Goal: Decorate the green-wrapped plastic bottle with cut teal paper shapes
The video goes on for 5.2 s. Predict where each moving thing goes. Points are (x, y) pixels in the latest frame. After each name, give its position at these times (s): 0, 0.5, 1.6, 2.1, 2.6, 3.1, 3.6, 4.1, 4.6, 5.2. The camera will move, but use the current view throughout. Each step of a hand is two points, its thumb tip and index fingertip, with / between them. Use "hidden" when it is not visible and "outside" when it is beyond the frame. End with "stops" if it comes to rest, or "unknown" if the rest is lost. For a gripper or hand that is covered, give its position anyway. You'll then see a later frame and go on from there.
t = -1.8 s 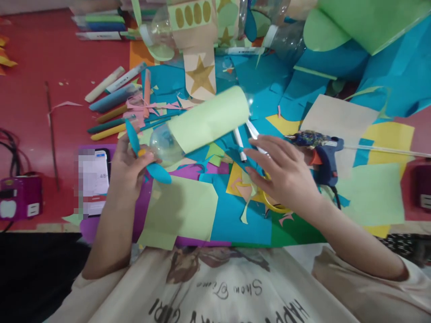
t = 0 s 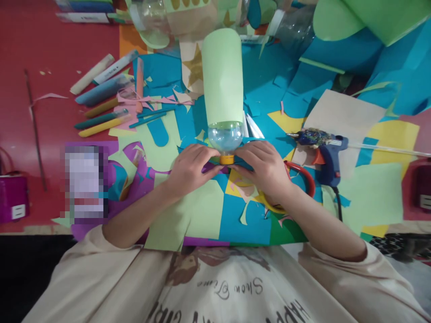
green-wrapped plastic bottle with yellow cap: (224, 90) (218, 83) (223, 73) (214, 66) stops
rounded oblong teal paper cutout: (159, 132) (159, 132) (160, 130) (163, 127) (148, 99) (203, 141) (228, 145) (228, 147) (227, 152) (225, 157)
left hand: (224, 167)/(219, 160) (217, 157)/(212, 151) (164, 135)/(162, 127) (165, 136)/(162, 114) (158, 122)/(136, 96) (197, 149)/(205, 131) (222, 155)/(220, 133) (225, 153)/(223, 131) (219, 154)/(224, 140) (222, 155)/(223, 150)
right hand: (231, 162)/(231, 160) (231, 159)/(228, 147) (246, 157)/(239, 159) (234, 175)/(216, 163) (236, 169)/(226, 166) (232, 170)/(222, 165) (237, 166)/(223, 158) (226, 156)/(239, 139) (226, 155)/(229, 138) (226, 161)/(225, 149)

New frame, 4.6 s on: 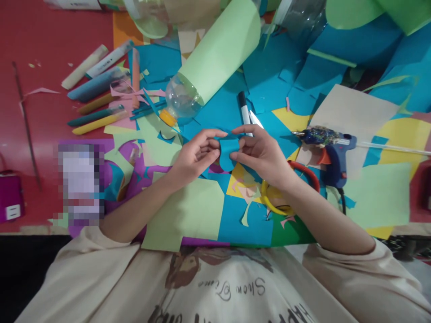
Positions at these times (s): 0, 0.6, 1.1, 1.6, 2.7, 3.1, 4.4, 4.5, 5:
left hand: (220, 154)/(226, 139) (223, 154)/(224, 150) (227, 155)/(220, 154) (224, 154)/(211, 156) (223, 153)/(212, 161) (220, 150)/(210, 162) (224, 155)/(204, 167) (224, 155)/(205, 167) (225, 154)/(211, 165)
right hand: (228, 155)/(230, 137) (227, 160)/(227, 148) (225, 158)/(226, 151) (218, 160)/(240, 163) (222, 159)/(242, 162) (227, 155)/(239, 164) (223, 155)/(243, 166) (224, 154)/(242, 167) (224, 151)/(240, 164)

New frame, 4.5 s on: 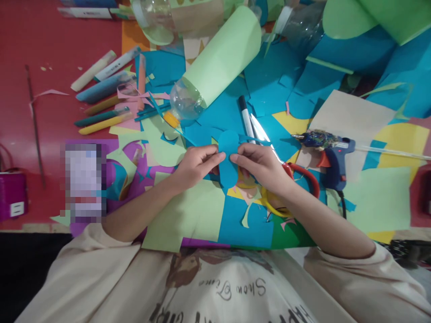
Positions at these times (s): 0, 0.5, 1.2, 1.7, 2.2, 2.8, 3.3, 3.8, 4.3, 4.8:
rounded oblong teal paper cutout: (228, 159) (228, 156) (235, 153) (217, 148) (219, 150) (221, 149) (226, 153) (226, 155) (229, 162) (230, 160)
left hand: (226, 156)/(206, 167) (227, 155)/(213, 166) (222, 148)/(212, 161) (229, 163)/(219, 160) (225, 162)/(220, 164) (230, 150)/(203, 159) (218, 154)/(220, 148) (227, 150)/(221, 144) (231, 160)/(224, 157) (233, 162)/(204, 167)
right hand: (226, 155)/(243, 168) (226, 152)/(241, 165) (236, 146)/(246, 155) (232, 160)/(221, 156) (225, 164)/(224, 158) (224, 174)/(220, 158) (225, 166)/(226, 153) (234, 162)/(234, 159) (235, 151)/(242, 156) (240, 146)/(248, 159)

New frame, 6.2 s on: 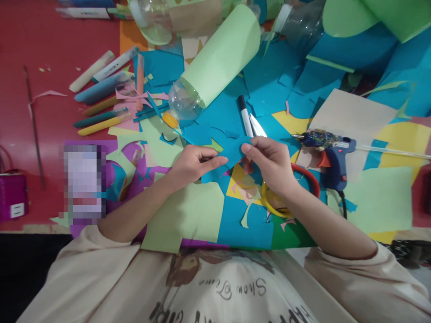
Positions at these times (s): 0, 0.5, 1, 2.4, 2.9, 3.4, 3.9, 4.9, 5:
left hand: (229, 159)/(198, 167) (233, 160)/(199, 168) (228, 160)/(197, 167) (226, 160)/(211, 168) (228, 161)/(210, 169) (230, 157)/(207, 169) (224, 160)/(210, 169) (232, 163)/(216, 170) (230, 162)/(215, 169)
right hand: (240, 145)/(246, 162) (241, 143)/(248, 162) (241, 143)/(247, 159) (223, 160)/(243, 169) (223, 165)/(239, 170) (225, 163)/(242, 168) (226, 159)/(240, 166) (225, 160)/(237, 162) (226, 159)/(238, 162)

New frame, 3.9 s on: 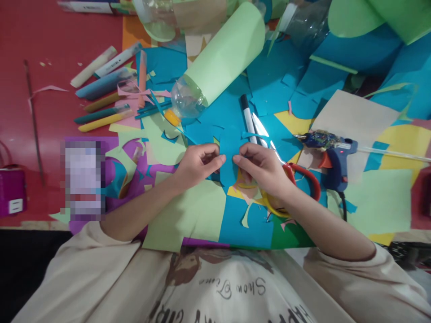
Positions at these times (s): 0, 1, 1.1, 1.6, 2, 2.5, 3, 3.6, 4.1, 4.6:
left hand: (226, 159)/(212, 168) (233, 162)/(218, 169) (232, 160)/(216, 168) (227, 163)/(215, 162) (223, 161)/(216, 164) (221, 154)/(215, 143) (230, 160)/(232, 158) (234, 160)/(233, 160) (230, 161)/(237, 155) (226, 160)/(238, 158)

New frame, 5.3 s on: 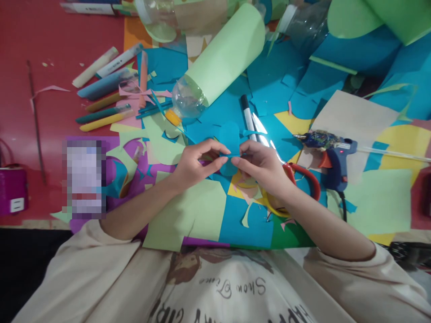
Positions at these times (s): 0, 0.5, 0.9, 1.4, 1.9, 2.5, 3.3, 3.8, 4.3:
left hand: (230, 159)/(226, 157) (230, 162)/(220, 144) (231, 160)/(213, 167) (228, 159)/(213, 167) (227, 157)/(207, 162) (227, 158)/(208, 160) (231, 161)/(212, 166) (226, 157)/(213, 164) (224, 151)/(213, 155)
right hand: (225, 160)/(239, 161) (228, 158)/(241, 161) (227, 159)/(241, 161) (229, 158)/(240, 161) (223, 162)/(237, 162) (228, 156)/(238, 169) (224, 162)/(244, 170) (228, 156)/(242, 166) (230, 154)/(242, 159)

